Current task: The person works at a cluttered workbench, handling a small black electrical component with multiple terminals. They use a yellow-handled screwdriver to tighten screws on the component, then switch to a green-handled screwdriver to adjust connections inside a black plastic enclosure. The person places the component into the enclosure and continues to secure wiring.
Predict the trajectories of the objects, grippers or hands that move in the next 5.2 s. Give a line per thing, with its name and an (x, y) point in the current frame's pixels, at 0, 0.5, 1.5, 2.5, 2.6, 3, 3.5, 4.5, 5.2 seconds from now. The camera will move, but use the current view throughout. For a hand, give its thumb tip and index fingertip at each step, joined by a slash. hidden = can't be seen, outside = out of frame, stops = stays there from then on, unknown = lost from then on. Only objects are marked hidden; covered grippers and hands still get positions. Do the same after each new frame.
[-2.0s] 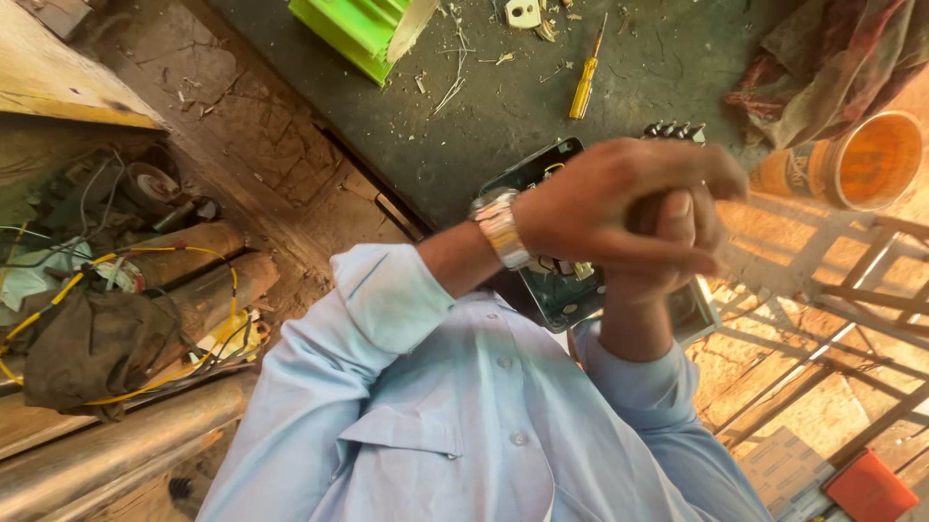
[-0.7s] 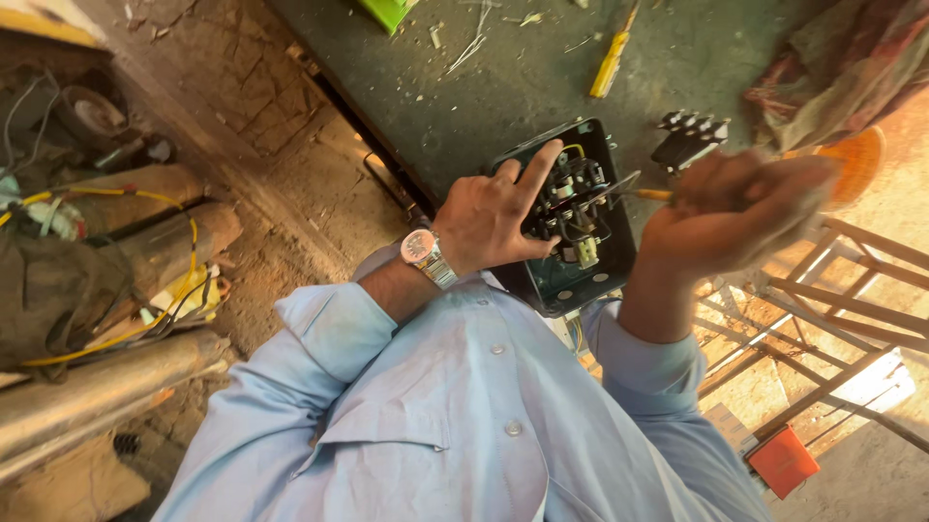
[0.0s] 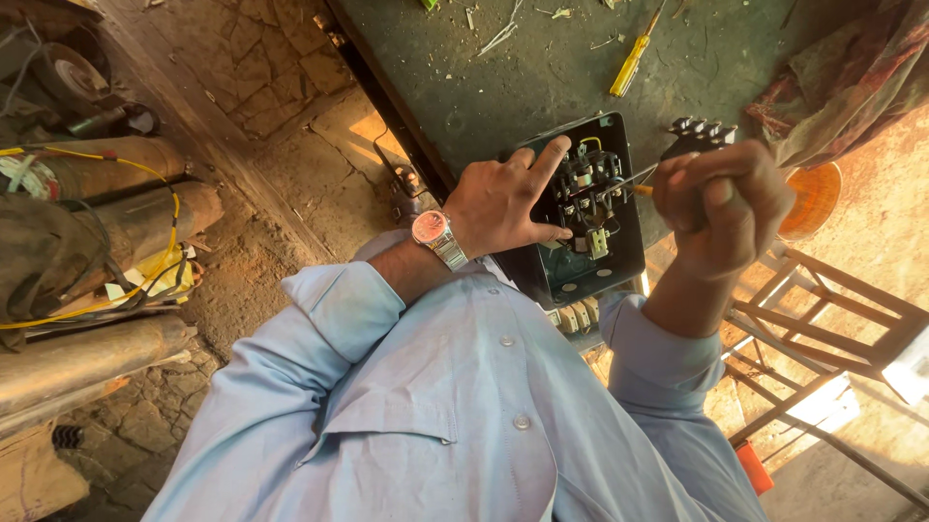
green-handled screwdriver: (647, 191) (658, 172) hidden (602, 215) (602, 213) (611, 210) (609, 211) (608, 225) (620, 225)
left hand: (563, 243)/(557, 134) (641, 177)/(654, 101) (746, 180)/(757, 127) (554, 235)/(554, 132) (554, 235)/(554, 131) (554, 232)/(553, 130) (557, 233)/(554, 130) (556, 231)/(551, 135) (554, 231)/(551, 140)
right hand: (733, 177)/(695, 183) (735, 163)/(703, 184) (825, 174)/(777, 171) (711, 219)/(675, 239) (708, 218)/(674, 238) (738, 208)/(694, 218) (706, 234)/(678, 209) (648, 241)/(657, 225) (659, 228)/(666, 220)

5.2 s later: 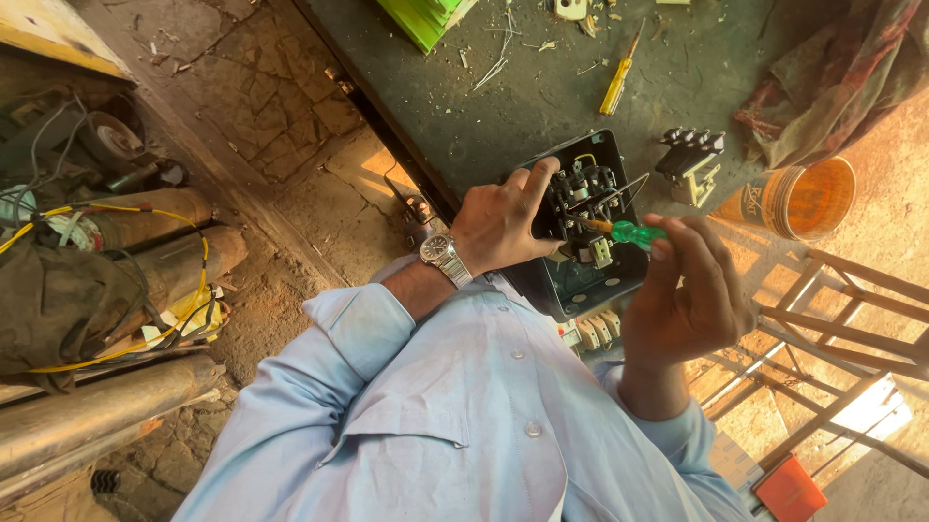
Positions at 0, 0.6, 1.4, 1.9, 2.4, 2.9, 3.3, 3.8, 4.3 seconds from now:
left hand: (560, 245)/(553, 160) (564, 248)/(552, 157) (565, 248)/(554, 160) (566, 248)/(554, 159) (570, 249)/(554, 161) (560, 247)/(549, 163) (558, 259)/(561, 173) (754, 338)/(769, 288) (702, 397)/(710, 386)
right hand: (658, 230)/(664, 223) (630, 243)/(635, 238) (661, 241)/(675, 222) (666, 224)/(691, 191) (664, 233)/(694, 199) (665, 227)/(619, 222) (650, 255)/(633, 276) (629, 291)/(591, 270) (573, 311)/(568, 279)

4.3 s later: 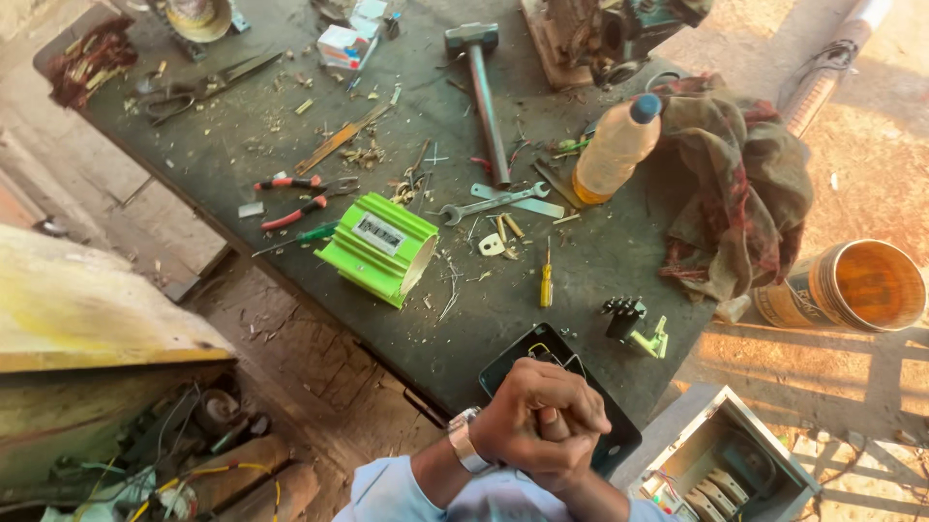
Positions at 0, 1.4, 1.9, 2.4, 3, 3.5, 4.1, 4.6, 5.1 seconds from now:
green-handled screwdriver: hidden hidden hidden (614, 417) outside outside (423, 413) (430, 397) (418, 417)
metal tool drawer: (406, 391) (406, 391) (412, 384) (416, 378) (406, 378) (372, 412) (395, 418) (391, 411) (390, 407)
left hand: (584, 439)/(588, 429) (538, 406)/(553, 383) (527, 381)/(525, 348) (463, 442)/(466, 424) (451, 467)/(457, 441) outside (334, 483)/(342, 464) (338, 473)/(347, 456) (342, 469)/(350, 453)
right hand: (546, 431)/(535, 405) (525, 410)/(522, 362) (563, 384)/(554, 375) (723, 452)/(702, 457) outside outside/(401, 511) (421, 442)/(408, 423) (435, 432)/(416, 412) (423, 443)/(409, 439)

